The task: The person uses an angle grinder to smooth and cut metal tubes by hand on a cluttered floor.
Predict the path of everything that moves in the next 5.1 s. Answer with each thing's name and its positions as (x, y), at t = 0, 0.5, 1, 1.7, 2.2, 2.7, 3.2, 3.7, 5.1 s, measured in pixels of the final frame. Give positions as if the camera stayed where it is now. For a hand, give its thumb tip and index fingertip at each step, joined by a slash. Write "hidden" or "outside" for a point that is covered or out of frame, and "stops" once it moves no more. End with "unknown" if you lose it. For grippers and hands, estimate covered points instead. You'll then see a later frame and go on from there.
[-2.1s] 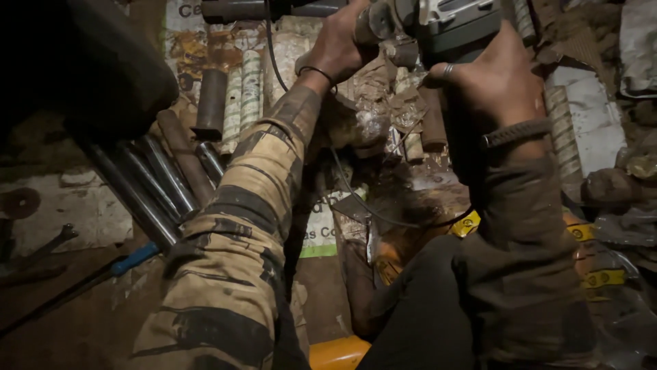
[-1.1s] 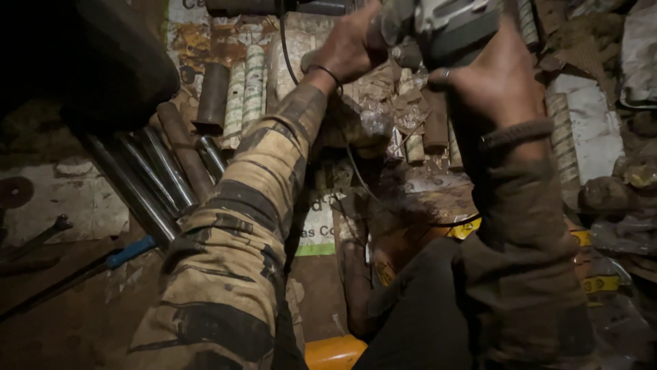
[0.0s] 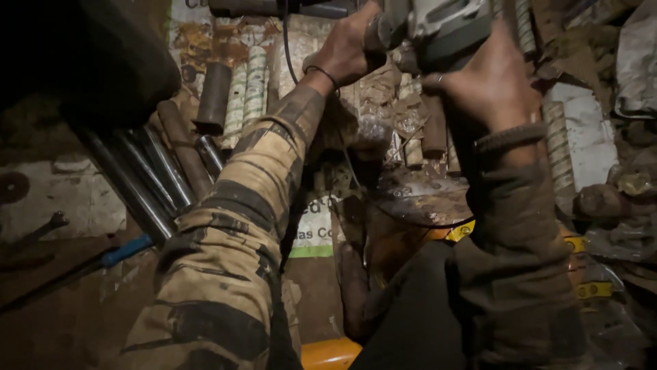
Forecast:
shiny steel rod: (376, 35) (376, 32) (373, 33) (365, 31) (359, 18) (364, 21) (371, 28) (371, 34) (389, 47)
left hand: (387, 46)/(386, 8) (382, 45)/(384, 4) (380, 46)/(382, 5) (376, 39)/(377, 4) (370, 30)/(365, 4) (374, 28)/outside (382, 36)/(378, 11) (382, 39)/(382, 6) (383, 62)/(388, 54)
right hand: (427, 81)/(468, 33) (423, 81)/(450, 39) (420, 80)/(446, 40) (415, 86)/(451, 39) (425, 86)/(451, 47) (422, 82)/(451, 40) (424, 81)/(470, 38) (419, 86)/(457, 36) (425, 82)/(471, 29)

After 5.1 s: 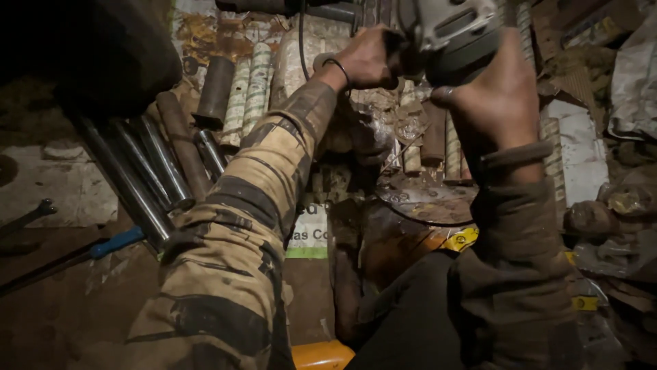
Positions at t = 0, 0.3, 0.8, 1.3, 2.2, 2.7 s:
shiny steel rod: (397, 53) (398, 54) (401, 55) (398, 59) (377, 40) (351, 18)
left hand: (390, 68)/(395, 60) (380, 68)/(369, 59) (379, 68)/(374, 61) (382, 68)/(391, 43) (383, 55)/(383, 31) (367, 43)/(361, 11)
right hand: (436, 91)/(484, 42) (439, 94)/(485, 46) (439, 97)/(484, 45) (441, 100)/(484, 45) (426, 83)/(470, 42) (446, 86)/(466, 64)

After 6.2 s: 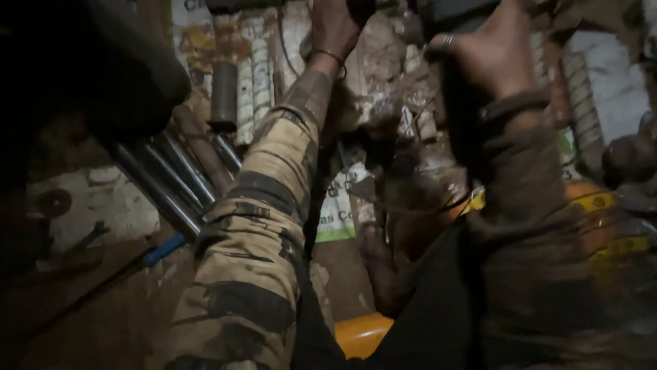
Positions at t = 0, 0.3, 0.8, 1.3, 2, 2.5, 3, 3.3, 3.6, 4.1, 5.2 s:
grey corded angle grinder: (459, 16) (461, 8) (444, 18) (436, 18) (436, 30) (430, 31) (426, 35) (429, 32) (427, 32) (437, 19) (447, 3)
shiny steel rod: (358, 8) outside outside (343, 4) (365, 29) (364, 28) (367, 33) (365, 29) (359, 30) outside outside
right hand: (440, 37)/(467, 16) (434, 31)/(448, 15) (424, 43)/(438, 30) (423, 36)/(445, 16) (419, 53)/(442, 37) (419, 46)/(443, 36) (416, 46)/(435, 36) (417, 46)/(429, 39) (422, 48)/(441, 37) (419, 46)/(456, 21) (420, 26)/outside

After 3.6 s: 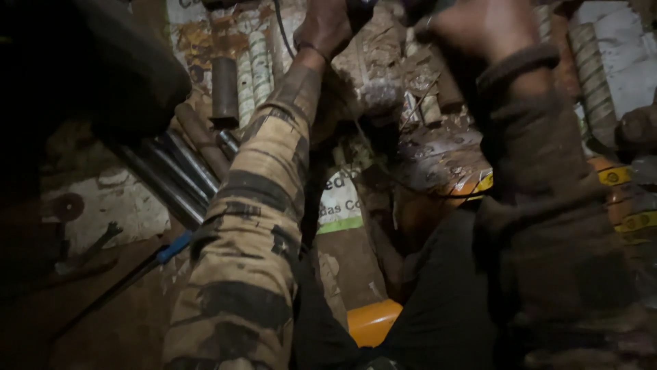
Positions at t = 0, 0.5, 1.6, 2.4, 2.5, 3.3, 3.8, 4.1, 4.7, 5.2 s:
grey corded angle grinder: (431, 5) outside outside outside outside outside outside outside outside outside
shiny steel rod: (358, 8) outside outside outside outside outside outside outside stops
left hand: (367, 7)/outside outside outside outside outside outside outside outside outside outside
right hand: (426, 23)/(446, 10) (423, 21)/outside outside (415, 2)/outside (415, 5)/outside (460, 1)/(478, 1) (408, 10)/outside (405, 17)/outside (406, 14)/outside (404, 16)/outside

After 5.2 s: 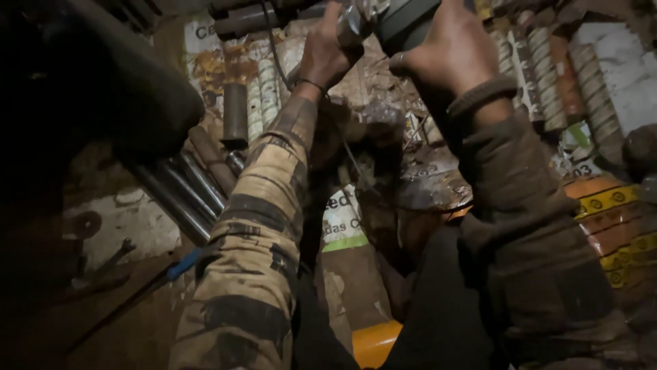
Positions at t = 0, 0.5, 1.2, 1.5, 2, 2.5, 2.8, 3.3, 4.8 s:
grey corded angle grinder: (411, 27) (409, 30) (411, 22) (408, 24) (406, 30) (406, 26) (413, 28) (430, 25) (422, 24)
shiny steel rod: (351, 26) (349, 30) (350, 24) (345, 26) (347, 35) (348, 26) (346, 22) (336, 26) (328, 17)
left hand: (360, 35)/outside (360, 34)/outside (358, 40)/(349, 7) (351, 39)/(346, 12) (356, 44)/(358, 19) (355, 46)/(354, 14) (353, 42)/(349, 16) (346, 41)/(342, 1) (339, 38)/(334, 10)
right hand: (399, 55)/(427, 20) (398, 49)/(429, 31) (396, 50)/(427, 24) (394, 49)/(422, 30) (399, 52)/(430, 37) (396, 57)/(424, 21) (403, 56)/(430, 12) (409, 49)/(447, 1) (402, 55)/outside

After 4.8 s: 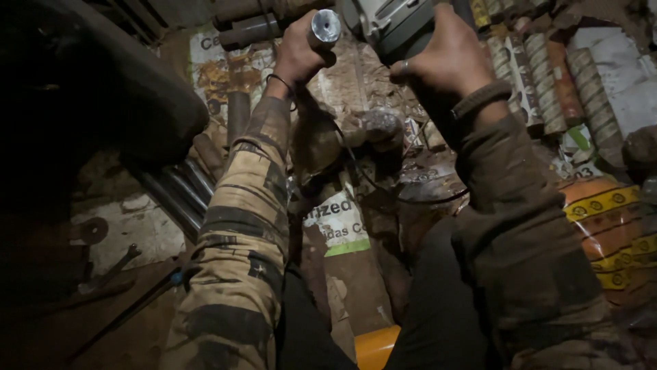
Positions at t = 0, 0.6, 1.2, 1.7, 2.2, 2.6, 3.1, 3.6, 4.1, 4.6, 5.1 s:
grey corded angle grinder: (412, 39) (408, 39) (407, 43) (404, 46) (407, 47) (413, 50) (419, 51) (416, 54) (418, 58) (430, 34) (505, 42)
shiny steel rod: (322, 33) (321, 34) (315, 35) (317, 32) (332, 35) (333, 28) (344, 36) (344, 38) (342, 39) (349, 43) (343, 72)
left hand: (333, 53)/(328, 26) (329, 56)/(329, 25) (325, 59)/(322, 34) (328, 55)/(328, 17) (342, 48)/(337, 21) (344, 44)/(334, 21) (351, 48)/(340, 27) (355, 46)/(345, 27) (351, 47)/(339, 29) (355, 55)/(346, 36) (390, 50)/(392, 37)
right hand: (394, 69)/(430, 6) (391, 65)/outside (391, 71)/outside (390, 77)/(417, 3) (394, 73)/(429, 9) (396, 78)/(432, 29) (407, 79)/(443, 62) (408, 85)/(440, 60) (407, 86)/(423, 58) (412, 64)/(434, 55) (486, 61)/(510, 51)

